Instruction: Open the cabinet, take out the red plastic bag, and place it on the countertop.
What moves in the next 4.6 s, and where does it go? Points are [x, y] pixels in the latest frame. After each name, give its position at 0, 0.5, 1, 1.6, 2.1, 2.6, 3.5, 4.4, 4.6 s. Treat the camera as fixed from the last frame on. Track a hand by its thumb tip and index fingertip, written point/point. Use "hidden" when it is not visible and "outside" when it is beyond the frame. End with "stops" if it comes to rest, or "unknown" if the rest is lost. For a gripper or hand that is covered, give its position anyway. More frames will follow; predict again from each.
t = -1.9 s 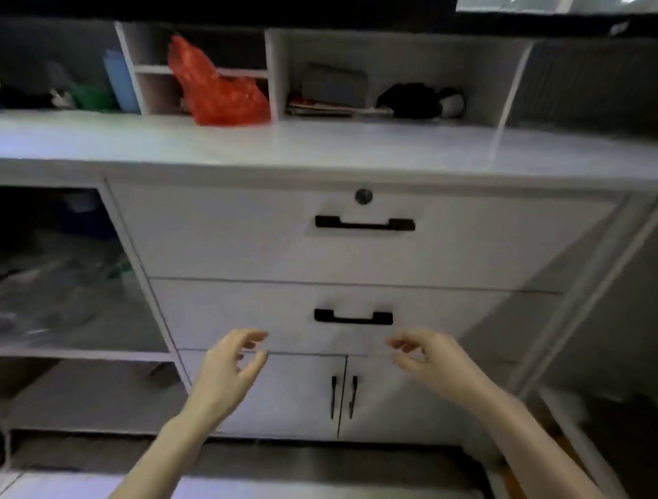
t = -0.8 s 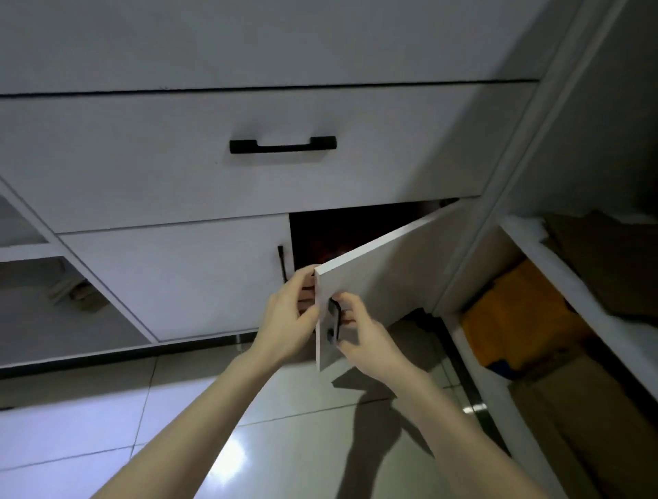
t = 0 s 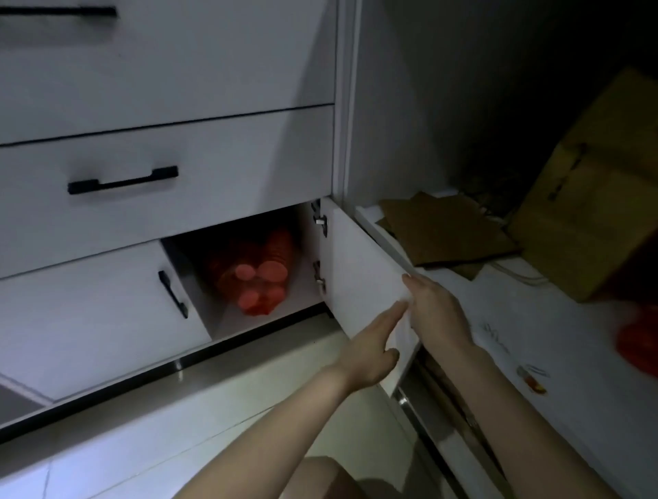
white cabinet door, right-hinged: [370, 285] [357, 280] stops
white cabinet door, left-hinged: [98, 319] [98, 319] [85, 319] [30, 411] outside outside stops
smaller red plastic bag of lids: hidden hidden hidden [77, 308] [77, 308] [77, 308] [77, 308] [110, 341] [119, 346]
larger knotted red plastic bag of cups: [252, 273] [252, 273] [252, 273] [252, 273] [252, 273] [252, 273] [252, 273] [247, 272] [238, 278]
left hand: [389, 351]/[400, 301] [271, 307]/[275, 282] [120, 295]/[111, 267] [27, 488]/outside outside outside [136, 347]/[120, 338] [144, 332]/[143, 319] [148, 327]/[148, 315]
right hand: [415, 294]/[405, 273] [298, 285]/[295, 264] [147, 283]/[157, 244] [72, 457]/outside outside [17, 437]/outside [199, 337]/[191, 317] [235, 284]/[243, 253] [231, 288]/[235, 280]

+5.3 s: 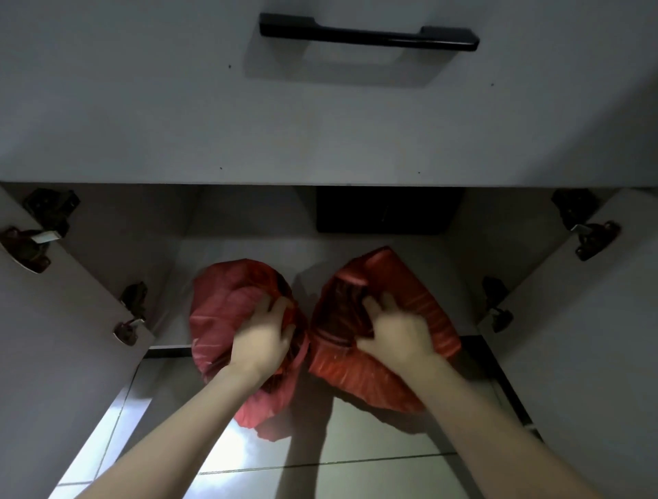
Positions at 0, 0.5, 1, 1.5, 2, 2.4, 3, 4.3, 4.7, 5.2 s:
white cabinet door, left-hinged: [60, 345] [60, 345] [60, 345] [60, 345] [60, 345] [60, 345] [60, 345] [60, 345] [5, 412] [47, 426]
smaller red plastic bag of lids: [247, 334] [258, 404] hidden hidden hidden hidden outside outside stops
larger knotted red plastic bag of cups: [382, 329] [391, 352] hidden hidden hidden hidden hidden hidden hidden hidden
left hand: [290, 326]/[289, 306] [255, 400]/[259, 371] unknown
right hand: [358, 344]/[368, 301] [395, 409]/[390, 388] unknown

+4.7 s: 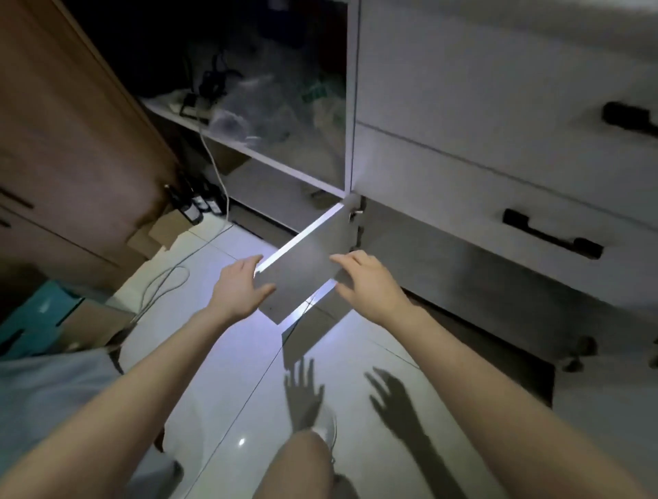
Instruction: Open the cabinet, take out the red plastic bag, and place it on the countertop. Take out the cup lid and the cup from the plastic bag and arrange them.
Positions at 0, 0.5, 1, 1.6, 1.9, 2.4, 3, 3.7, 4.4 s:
white cabinet door, right-hinged: [612, 417] [612, 417] [612, 417] [612, 417] [612, 417] [631, 456] [540, 345] [554, 332] outside
white cabinet door, left-hinged: [306, 265] [334, 303] [401, 277] [406, 256] stops
left hand: [273, 286]/[259, 259] [320, 321]/[333, 320] [434, 317]/[448, 292] [469, 287]/[475, 259] [511, 334]/[519, 313] [622, 493]/[646, 461] [486, 325]/[502, 315] [488, 316]/[505, 291] unknown
right hand: [339, 282]/[333, 254] [336, 316]/[335, 290] [464, 303]/[468, 295] [487, 314]/[495, 278] [569, 362]/[581, 342] outside [542, 347]/[560, 326] [553, 328]/[576, 308] unknown

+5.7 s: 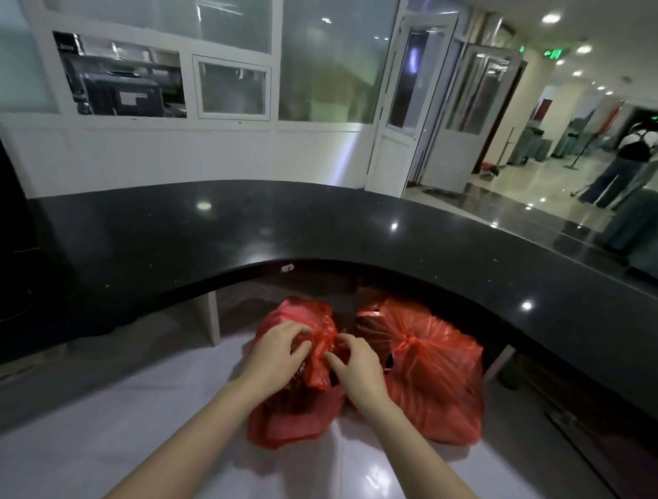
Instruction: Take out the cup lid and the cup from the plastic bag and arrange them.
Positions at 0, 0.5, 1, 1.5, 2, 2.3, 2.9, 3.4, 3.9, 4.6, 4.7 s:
smaller red plastic bag of lids: [296, 376] [314, 349] [310, 346] [304, 343] [284, 366] [277, 371] [278, 370] [275, 372] [269, 370] [277, 371] [277, 371]
white cup lid: hidden hidden hidden hidden hidden hidden hidden [233, 363] [233, 363] [229, 395] [229, 398]
left hand: [309, 342]/[313, 333] [310, 313]/[307, 312] [309, 318]/[299, 307] [269, 297]/[274, 284] [246, 333]/[236, 329] [229, 337]/[217, 329] [249, 349]/[237, 351] [227, 401]/[245, 323] [216, 410]/[228, 333] [231, 406]/[242, 350] [234, 406]/[241, 355]
right hand: [325, 352]/[336, 333] [336, 312]/[329, 307] [315, 320]/[314, 302] [347, 288]/[328, 272] [327, 327]/[318, 312] [340, 349]/[319, 338] [314, 372]/[321, 347] [307, 408]/[312, 327] [311, 423]/[318, 339] [243, 393]/[265, 349] [245, 402]/[264, 365]

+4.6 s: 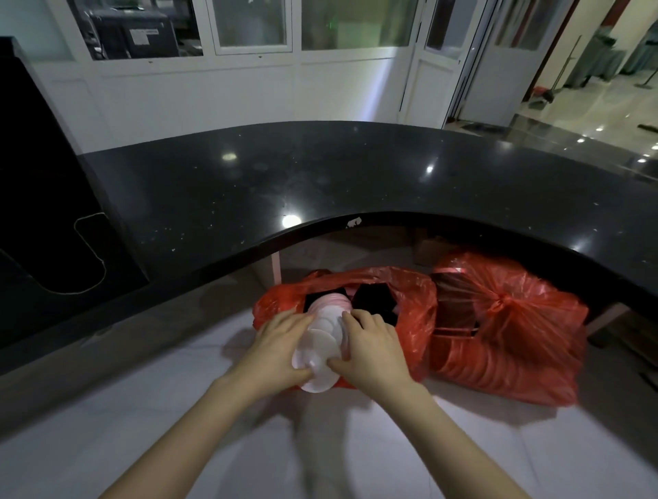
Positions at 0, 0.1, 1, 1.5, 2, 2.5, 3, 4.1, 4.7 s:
smaller red plastic bag of lids: [347, 324] [347, 324] [347, 324] [347, 324] [347, 324] [348, 330] [341, 335] [331, 341] [340, 331]
white cup lid: [316, 362] [315, 364] [199, 445] [118, 462] [126, 449] stops
white cup lid: [325, 334] [324, 338] [284, 375] [180, 436] [194, 417] stops
white cup lid: hidden hidden [327, 358] [327, 358] [327, 358] [295, 347] [297, 362] [247, 463] [247, 463]
white cup lid: hidden hidden [343, 348] [343, 348] [343, 348] [343, 348] [343, 348] [280, 354] [292, 332]
left hand: [312, 369]/[315, 312] [316, 370]/[314, 318] [181, 464]/[163, 453] outside/[72, 482] [167, 470]/[168, 439] [283, 367]/[271, 324] [259, 363]/[259, 350] [266, 362]/[268, 334] [260, 342]/[264, 312]
right hand: [326, 358]/[341, 312] [327, 366]/[341, 328] [294, 411]/[270, 381] [207, 487]/[184, 480] [263, 396]/[258, 379] [295, 369]/[280, 322] [308, 360]/[293, 345] [272, 378]/[273, 331] [288, 344]/[287, 309]

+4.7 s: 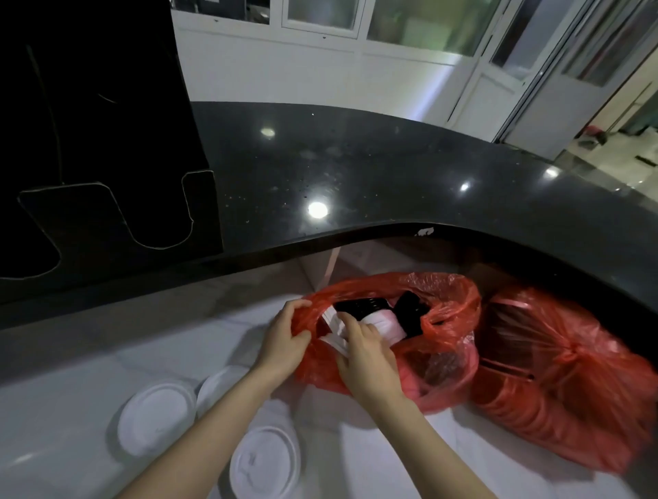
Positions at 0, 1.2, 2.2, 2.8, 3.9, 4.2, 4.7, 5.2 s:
smaller red plastic bag of lids: [389, 342] [380, 370] [393, 332] stops
white cup lid: [335, 329] outside [157, 460] stops
stack of black and white lids: [374, 320] [374, 320] [370, 308] [353, 300] outside outside outside outside
left hand: [303, 333]/[313, 304] outside [362, 308]/[353, 286] [367, 327]/[337, 281] outside outside outside outside
right hand: [335, 343]/[340, 307] [146, 485]/[153, 459] [406, 332]/[398, 297] [385, 322]/[388, 310] outside outside outside outside

